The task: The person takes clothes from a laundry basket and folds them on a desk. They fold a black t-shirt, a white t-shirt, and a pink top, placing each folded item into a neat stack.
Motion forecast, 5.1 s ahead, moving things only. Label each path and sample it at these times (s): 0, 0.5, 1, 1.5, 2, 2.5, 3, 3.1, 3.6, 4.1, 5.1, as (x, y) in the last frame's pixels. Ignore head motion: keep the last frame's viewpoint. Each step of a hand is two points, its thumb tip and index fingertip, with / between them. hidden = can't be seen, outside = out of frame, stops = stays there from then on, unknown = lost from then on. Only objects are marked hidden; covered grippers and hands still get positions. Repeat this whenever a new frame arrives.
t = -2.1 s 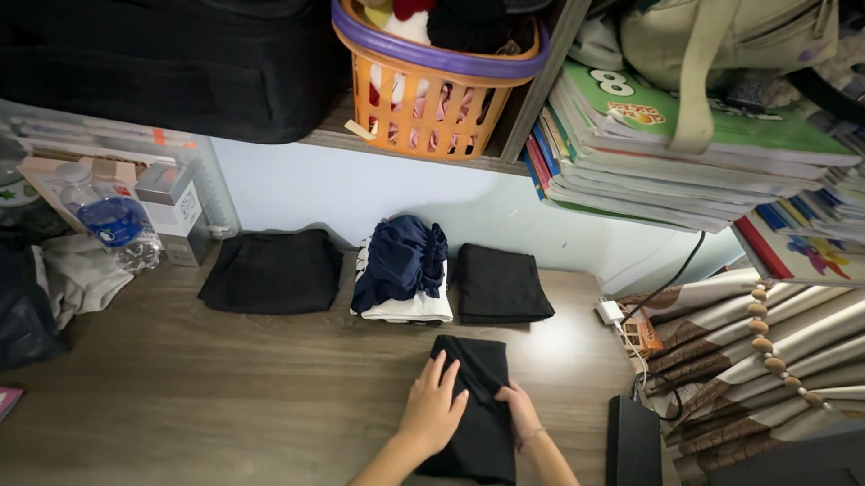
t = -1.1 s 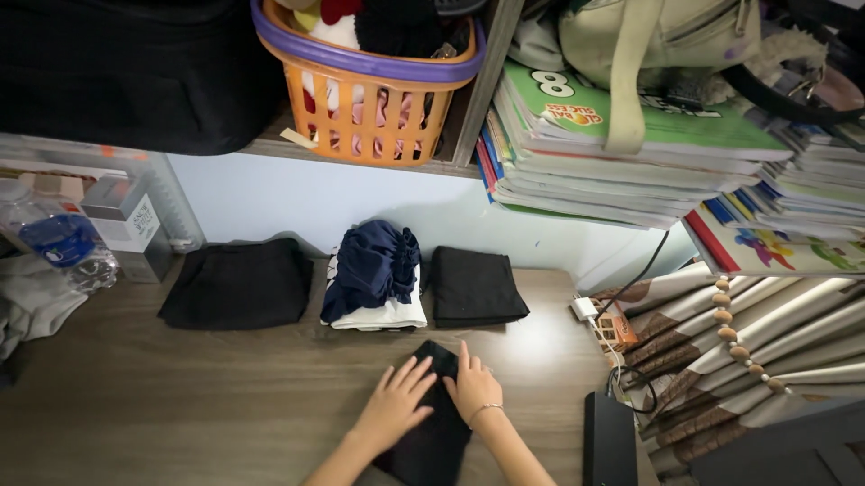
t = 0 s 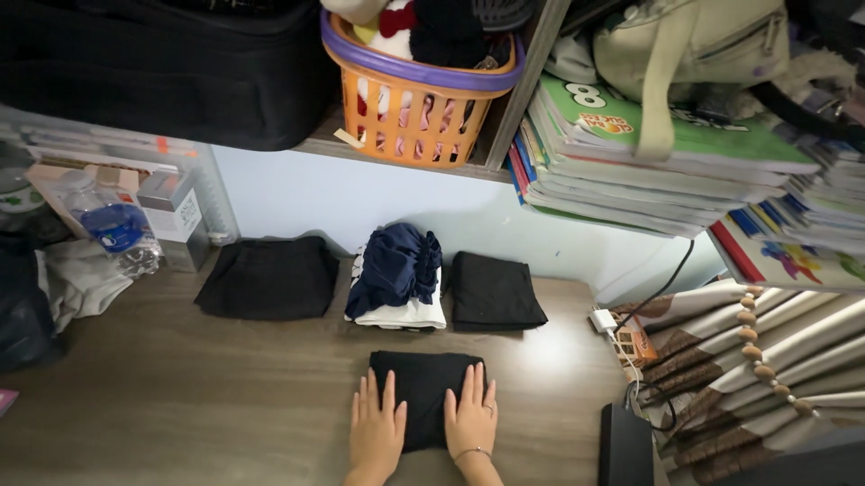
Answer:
black t-shirt: (426, 398) (436, 410) (503, 344) (498, 290) (490, 302) (494, 284) stops
left hand: (404, 404)/(391, 373) (411, 404)/(382, 394) (481, 339)/(463, 315) (487, 319)/(468, 274) (460, 305)/(476, 282) (527, 316)/(533, 288) (690, 464)/(699, 457) outside outside outside (751, 463)/(736, 415)
right hand: (449, 393)/(472, 368) (469, 418)/(473, 418) (545, 352)/(546, 345) (529, 315)/(543, 289) (519, 317)/(523, 294) (532, 329)/(540, 298) outside/(705, 477) outside outside outside (695, 474)/(680, 449)

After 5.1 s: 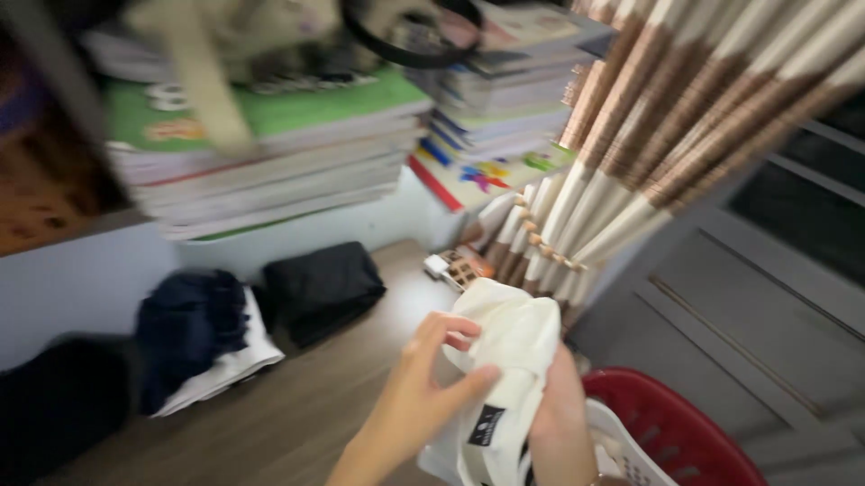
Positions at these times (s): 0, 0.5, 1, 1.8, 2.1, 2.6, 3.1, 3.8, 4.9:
white t-shirt: (503, 378) (96, 458) outside outside outside outside (196, 485) outside (164, 476)
left hand: (493, 369)/(478, 333) (280, 363)/(295, 329) outside outside outside (75, 440)/(53, 445) outside/(100, 477) outside/(82, 484) (89, 477)/(117, 483)
right hand: (492, 383)/(482, 366) (318, 339)/(289, 343) (251, 379)/(248, 380) (259, 372)/(278, 353) (285, 315)/(301, 327) (315, 333)/(320, 336) (334, 400)/(335, 367) (339, 377)/(348, 375) (326, 396)/(323, 381)

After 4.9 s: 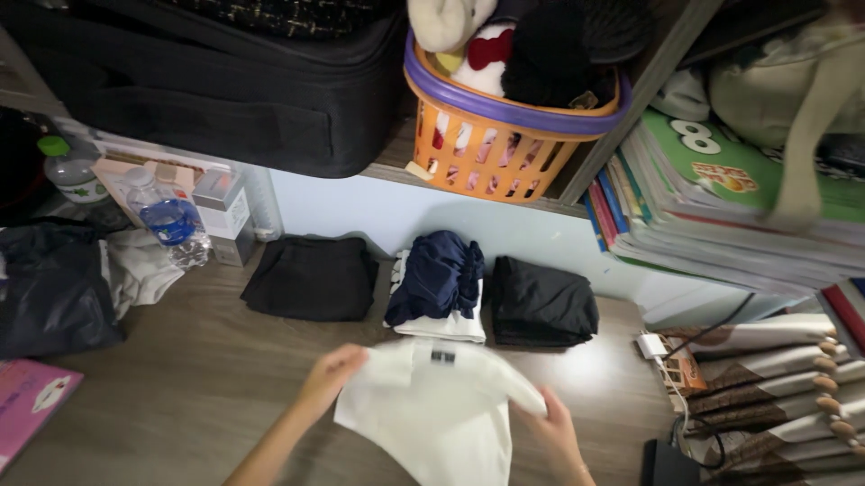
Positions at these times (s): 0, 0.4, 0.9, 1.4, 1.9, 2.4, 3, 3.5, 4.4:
white t-shirt: (439, 405) (431, 421) (431, 417) (449, 398) (469, 330) (463, 318) (481, 392) (469, 400) (438, 419)
left hand: (364, 354)/(370, 369) (370, 379)/(352, 372) (386, 370)/(365, 381) (407, 354)/(404, 359) (374, 313)/(378, 309) (470, 370)/(481, 322) (467, 361)/(445, 286) (465, 335)/(475, 324) (424, 368)/(409, 352)
right hand: (514, 407)/(514, 391) (510, 424)/(513, 428) (488, 407)/(508, 424) (503, 378)/(491, 364) (552, 347)/(542, 331) (459, 356)/(470, 325) (539, 363)/(531, 337) (527, 360)/(516, 342) (499, 386)/(500, 389)

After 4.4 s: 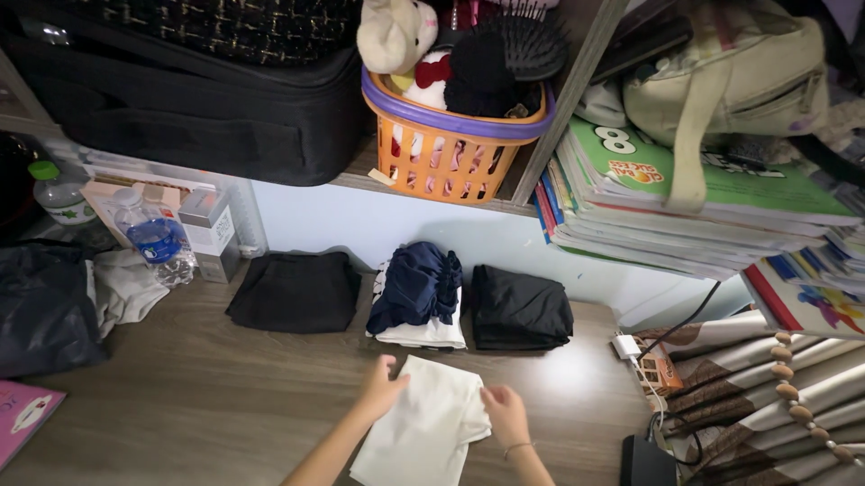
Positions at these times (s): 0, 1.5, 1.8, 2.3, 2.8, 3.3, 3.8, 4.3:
white t-shirt: (423, 425) (447, 410) (454, 407) (477, 386) (488, 390) (502, 370) (487, 361) (474, 339)
left hand: (409, 375)/(394, 361) (438, 438)/(445, 399) (452, 417)/(440, 376) (459, 372)/(457, 364) (460, 367)/(463, 351) (461, 337)/(484, 343) (453, 321)/(468, 323) (423, 312)/(461, 323)
right hand: (481, 389)/(483, 393) (462, 403)/(485, 401) (466, 401)/(459, 400) (514, 379)/(496, 368) (535, 379)/(522, 371) (540, 373)/(517, 355) (530, 373)/(509, 351) (505, 333)/(487, 318)

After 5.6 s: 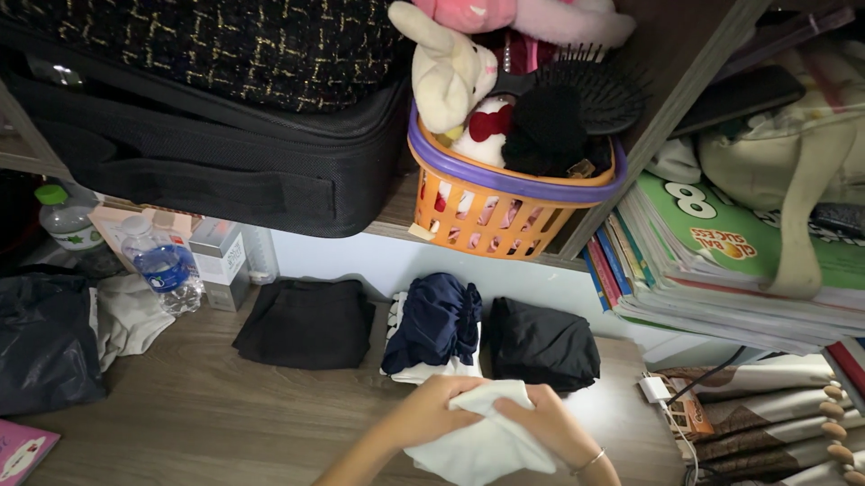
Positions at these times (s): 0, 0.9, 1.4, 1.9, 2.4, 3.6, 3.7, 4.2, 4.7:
white t-shirt: (484, 435) (488, 415) (493, 423) (513, 425) (547, 423) (447, 311) stops
left hand: (481, 417)/(500, 392) (449, 378)/(462, 380) (456, 396)/(461, 396) (492, 415)/(460, 374) (514, 400)/(508, 386) (416, 328)/(401, 298) (416, 330)/(398, 302) (429, 329)/(411, 309) (433, 320)/(405, 306)
right hand: (495, 403)/(494, 412) (537, 389)/(508, 387) (538, 424)/(516, 411) (552, 425)/(525, 412) (582, 428)/(565, 409) (479, 329)/(475, 325) (484, 330)/(478, 324) (496, 365)/(489, 356) (498, 349)/(496, 341)

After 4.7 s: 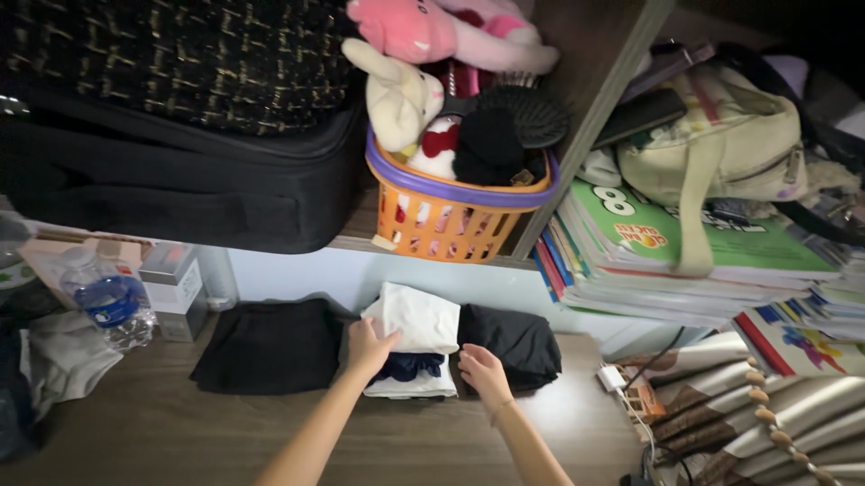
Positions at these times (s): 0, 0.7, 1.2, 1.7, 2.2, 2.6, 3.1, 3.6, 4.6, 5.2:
white t-shirt: (416, 320) (419, 317) (409, 311) (410, 305) (410, 315) (394, 323) (398, 312) (398, 312) hidden hidden
left hand: (399, 330)/(371, 319) (396, 312)/(384, 310) (377, 293)/(372, 294) (376, 299)/(377, 283) (386, 309)/(381, 292) (413, 348)/(410, 319) (382, 323)/(362, 297) (387, 328)/(376, 306) outside outside
right hand: (463, 352)/(461, 344) (440, 310)/(443, 314) (447, 287)/(429, 296) (432, 312)/(434, 293) (440, 320)/(440, 311) (423, 342)/(416, 328) (455, 350)/(450, 336) (485, 382)/(478, 364) outside outside

